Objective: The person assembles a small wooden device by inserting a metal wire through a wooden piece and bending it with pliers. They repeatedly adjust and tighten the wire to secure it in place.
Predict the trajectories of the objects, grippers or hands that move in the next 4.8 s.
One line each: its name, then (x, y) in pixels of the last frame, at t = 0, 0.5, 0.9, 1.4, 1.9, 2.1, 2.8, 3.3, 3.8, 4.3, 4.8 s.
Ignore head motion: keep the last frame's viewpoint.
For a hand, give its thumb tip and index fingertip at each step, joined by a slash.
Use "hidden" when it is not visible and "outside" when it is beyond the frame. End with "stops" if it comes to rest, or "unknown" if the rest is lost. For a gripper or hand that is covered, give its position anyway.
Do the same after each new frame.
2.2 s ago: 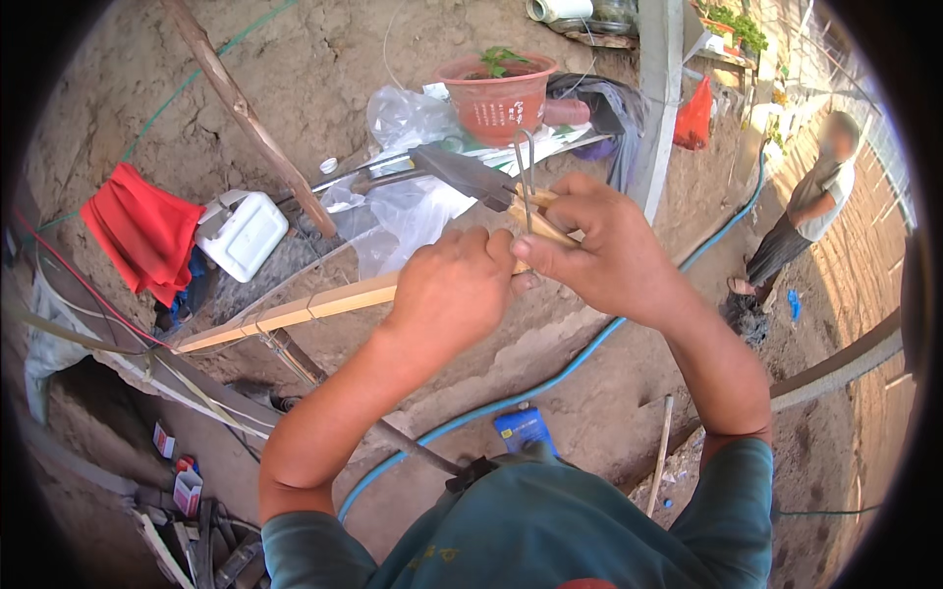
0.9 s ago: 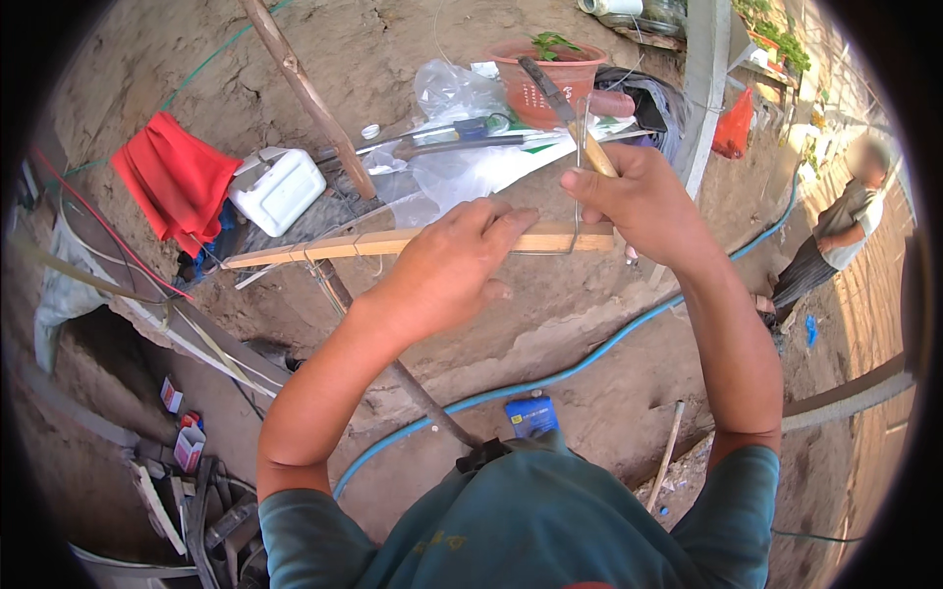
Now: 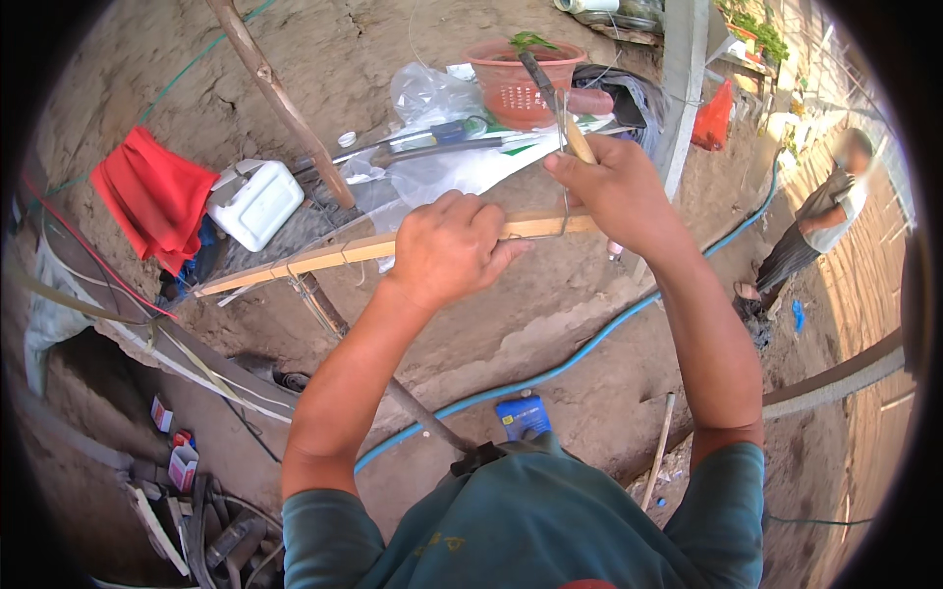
yellow-handled pliers: (566, 122) (545, 116) (544, 113) (615, 132) (609, 240) (589, 272) (557, 324) (544, 346) (539, 380) (480, 382) (411, 387)
wooden crossbar frame with pole: (361, 249) (366, 243) (368, 243) (355, 238) (359, 230) (363, 227) (362, 217) (355, 217) (343, 219) (358, 219) (357, 225)
thick bent wire hook: (564, 162) (539, 163) (537, 155) (573, 160) (556, 148) (555, 147) (532, 133) (522, 128) (537, 121) (558, 122) (559, 122)
left hand: (520, 250)/(494, 217) (538, 249)/(521, 219) (533, 236)/(516, 216) (533, 234)/(524, 201) (508, 225)/(510, 185) (504, 219)/(505, 181) (496, 206)/(494, 167) (489, 199)/(485, 161) (466, 421)/(457, 409) (447, 418)/(445, 413) (424, 382)/(437, 386)
right hand: (550, 158)/(566, 178) (527, 162)/(558, 182) (526, 152)/(554, 174) (591, 167)/(595, 179) (583, 264)/(585, 269) (569, 293)/(571, 298) (547, 347)/(550, 356) (539, 369)/(543, 374) (540, 401)/(546, 403) (486, 409)/(494, 407) (410, 417)/(413, 401)

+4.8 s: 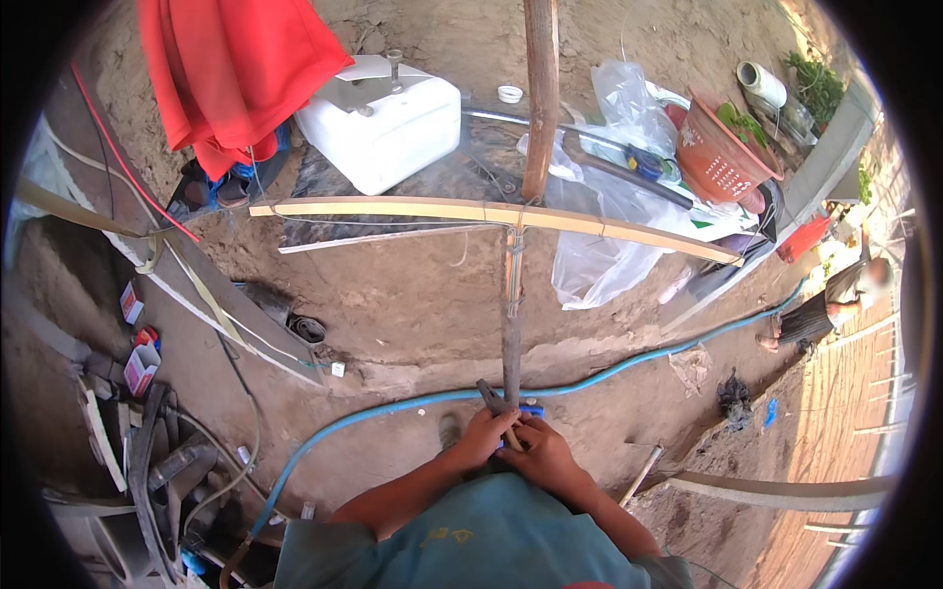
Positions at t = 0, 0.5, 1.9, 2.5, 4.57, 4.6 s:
yellow-handled pliers: (501, 414) (440, 388) (423, 385) (529, 367) (589, 328) (590, 328)
short thin wire: hidden hidden hidden (617, 384) (608, 324) (609, 323)
left hand: (512, 409)/(522, 415) (449, 374)/(453, 386) (446, 378)/(447, 386) (541, 368)/(541, 354) (600, 296)/(605, 315) (602, 296)/(608, 314)
right hand: (502, 452)/(507, 434) (512, 175)/(517, 177) (552, 331)/(555, 327) (616, 389)/(616, 386) (616, 343)/(612, 337) (616, 342)/(611, 337)

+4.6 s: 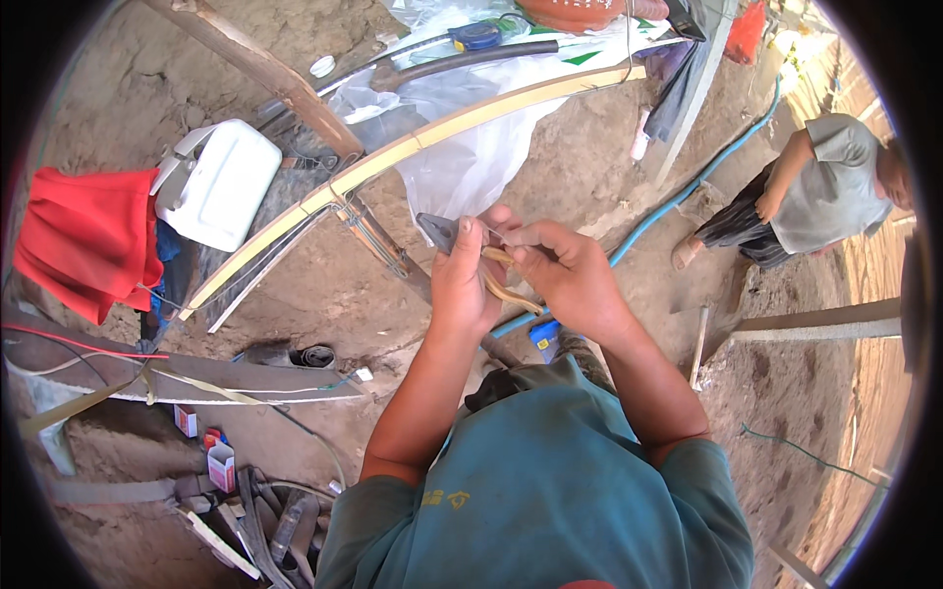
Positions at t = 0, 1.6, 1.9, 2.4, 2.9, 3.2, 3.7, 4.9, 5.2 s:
yellow-handled pliers: (474, 253) (501, 235) (495, 221) (495, 255) (478, 295) (466, 304) (517, 303) (503, 281) (503, 276)
short thin wire: (498, 236) (515, 228) (514, 220) (521, 248) (508, 274) (488, 287) (402, 307) (464, 319) (461, 315)
left hand: (466, 213)/(493, 225) (492, 210)/(506, 213) (494, 201)/(500, 208) (495, 224)/(509, 235) (484, 264)/(489, 262) (458, 277)/(467, 276) (361, 319)/(377, 304) (447, 333)/(465, 340) (444, 330)/(452, 334)
right hand: (520, 252)/(514, 248) (526, 240)/(513, 233) (522, 232)/(510, 224) (531, 252)/(511, 248) (524, 279)/(516, 279) (534, 263)/(509, 278) (535, 312)/(537, 317) (516, 281)/(502, 273) (520, 267)/(511, 262)

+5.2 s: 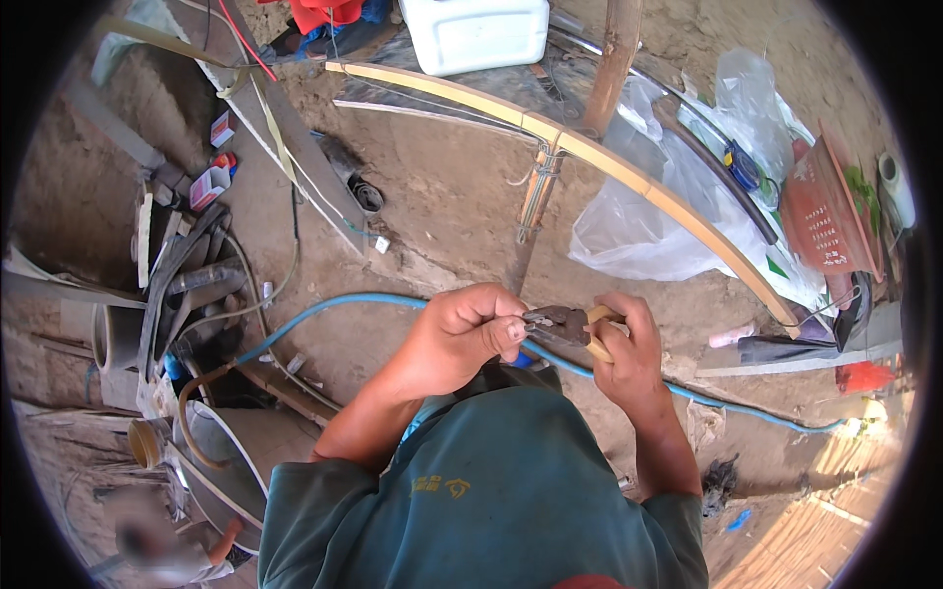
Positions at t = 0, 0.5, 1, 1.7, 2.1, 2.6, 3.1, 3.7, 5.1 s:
yellow-handled pliers: (581, 325) (568, 286) (439, 286) (420, 287) (444, 295) (552, 282) (582, 333) (517, 289) (527, 131)
short thin wire: (533, 320) (494, 268) (411, 274) (390, 293) (410, 316) (472, 280) (473, 253) (472, 249) (506, 118)
left hand: (521, 322)/(521, 330) (478, 291)/(490, 293) (380, 269)/(394, 265) (371, 285)/(366, 273) (382, 279)/(382, 268) (451, 236)/(455, 238) (429, 222)/(423, 220) (439, 239)/(432, 249) (484, 91)/(499, 111)
right hand: (595, 333)/(596, 325) (556, 322)/(550, 295) (436, 323)/(438, 318) (428, 342)/(439, 338) (438, 346)/(445, 345) (519, 325)/(522, 328) (544, 358)/(558, 339) (497, 333)/(492, 316) (518, 155)/(541, 162)

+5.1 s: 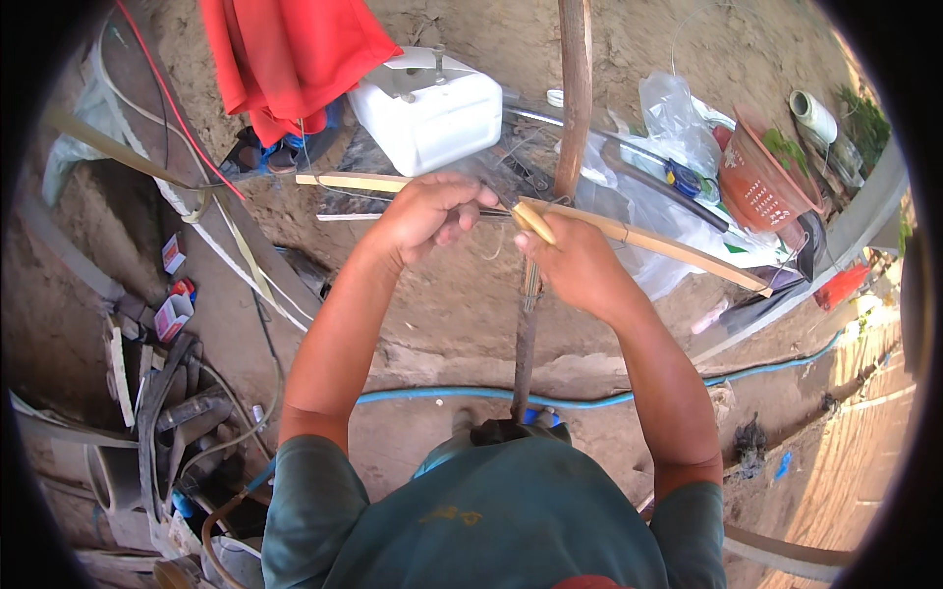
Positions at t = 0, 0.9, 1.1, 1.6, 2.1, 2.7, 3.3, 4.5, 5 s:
yellow-handled pliers: (520, 214) (518, 203) (515, 205) (535, 201) (684, 210) (621, 169) (635, 181) stops
wooden crossbar frame with pole: (553, 211) (552, 214) (553, 213) (519, 205) (547, 216) (544, 215) (544, 215) (536, 210) (536, 214)
thick bent wire hook: (784, 261) (784, 261) (784, 261) (784, 261) (784, 261) (784, 261) (784, 261) (769, 238) (772, 243)
short thin wire: (497, 205) hidden hidden hidden hidden hidden (645, 366) (716, 284) (724, 291)
left hand: (473, 184)/(488, 200) (479, 182)/(487, 197) (476, 184)/(486, 198) (457, 188)/(470, 201) (471, 318)/(491, 328) (524, 368)/(536, 377) (638, 362)/(633, 382) (719, 270)/(717, 245) (718, 276)/(720, 251)
right hand: (519, 237)/(535, 236) (505, 222)/(522, 223) (505, 223)/(517, 214) (517, 213)/(543, 226) (675, 240)/(687, 261) (626, 198)/(637, 185) (651, 377)/(646, 364) (725, 284)/(714, 281) (734, 293)/(723, 293)

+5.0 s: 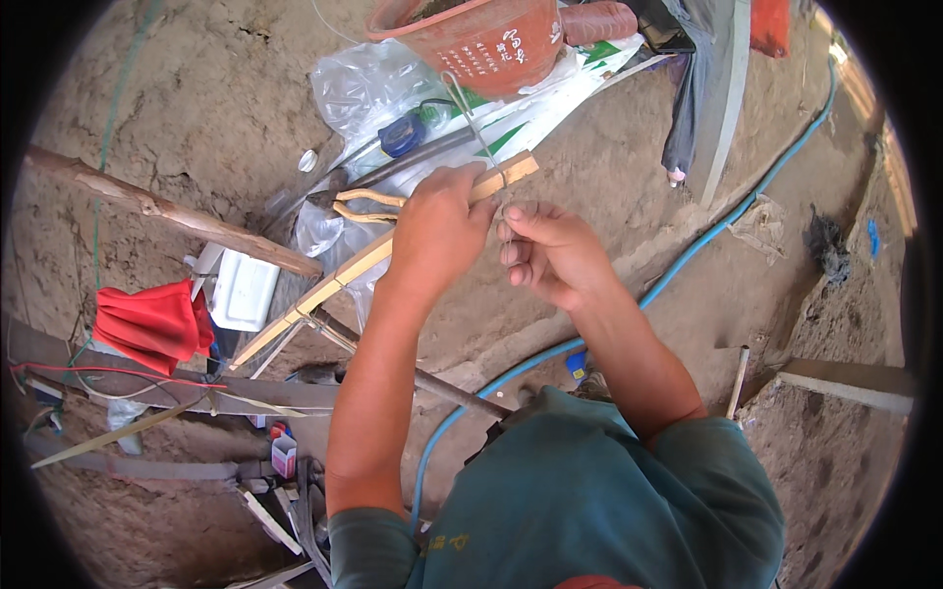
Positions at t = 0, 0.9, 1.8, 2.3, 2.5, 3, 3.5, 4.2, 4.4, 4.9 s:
wooden crossbar frame with pole: (358, 265) (358, 265) (354, 274) (354, 281) (353, 285) (355, 285) (354, 288) (349, 293) (349, 295) (360, 292)
thick bent wire hook: (471, 121) (471, 126) (468, 139) (455, 152) (454, 155) (458, 158) (446, 173) (428, 180) (429, 189) (441, 183)
short thin wire: (500, 218) (500, 221) (505, 218) (507, 229) (509, 234) (517, 235) (521, 240) (526, 190) (508, 185) (479, 198)
left hand: (488, 203)/(476, 170) (483, 229)/(477, 172) (501, 248)/(474, 185) (498, 241)/(473, 206) (502, 242)/(472, 207) (504, 239)/(479, 203) (511, 243)/(484, 206) (511, 246)/(478, 208) (509, 258)/(476, 224) (515, 252)/(479, 218)
right hand: (515, 208)/(507, 217) (515, 205)/(511, 218) (515, 203)/(506, 205) (525, 179)/(507, 183) (529, 180)/(514, 183) (538, 184)/(520, 166) (540, 185)/(522, 173) (531, 184)/(525, 171) (514, 187)/(510, 173) (498, 202)/(481, 179)

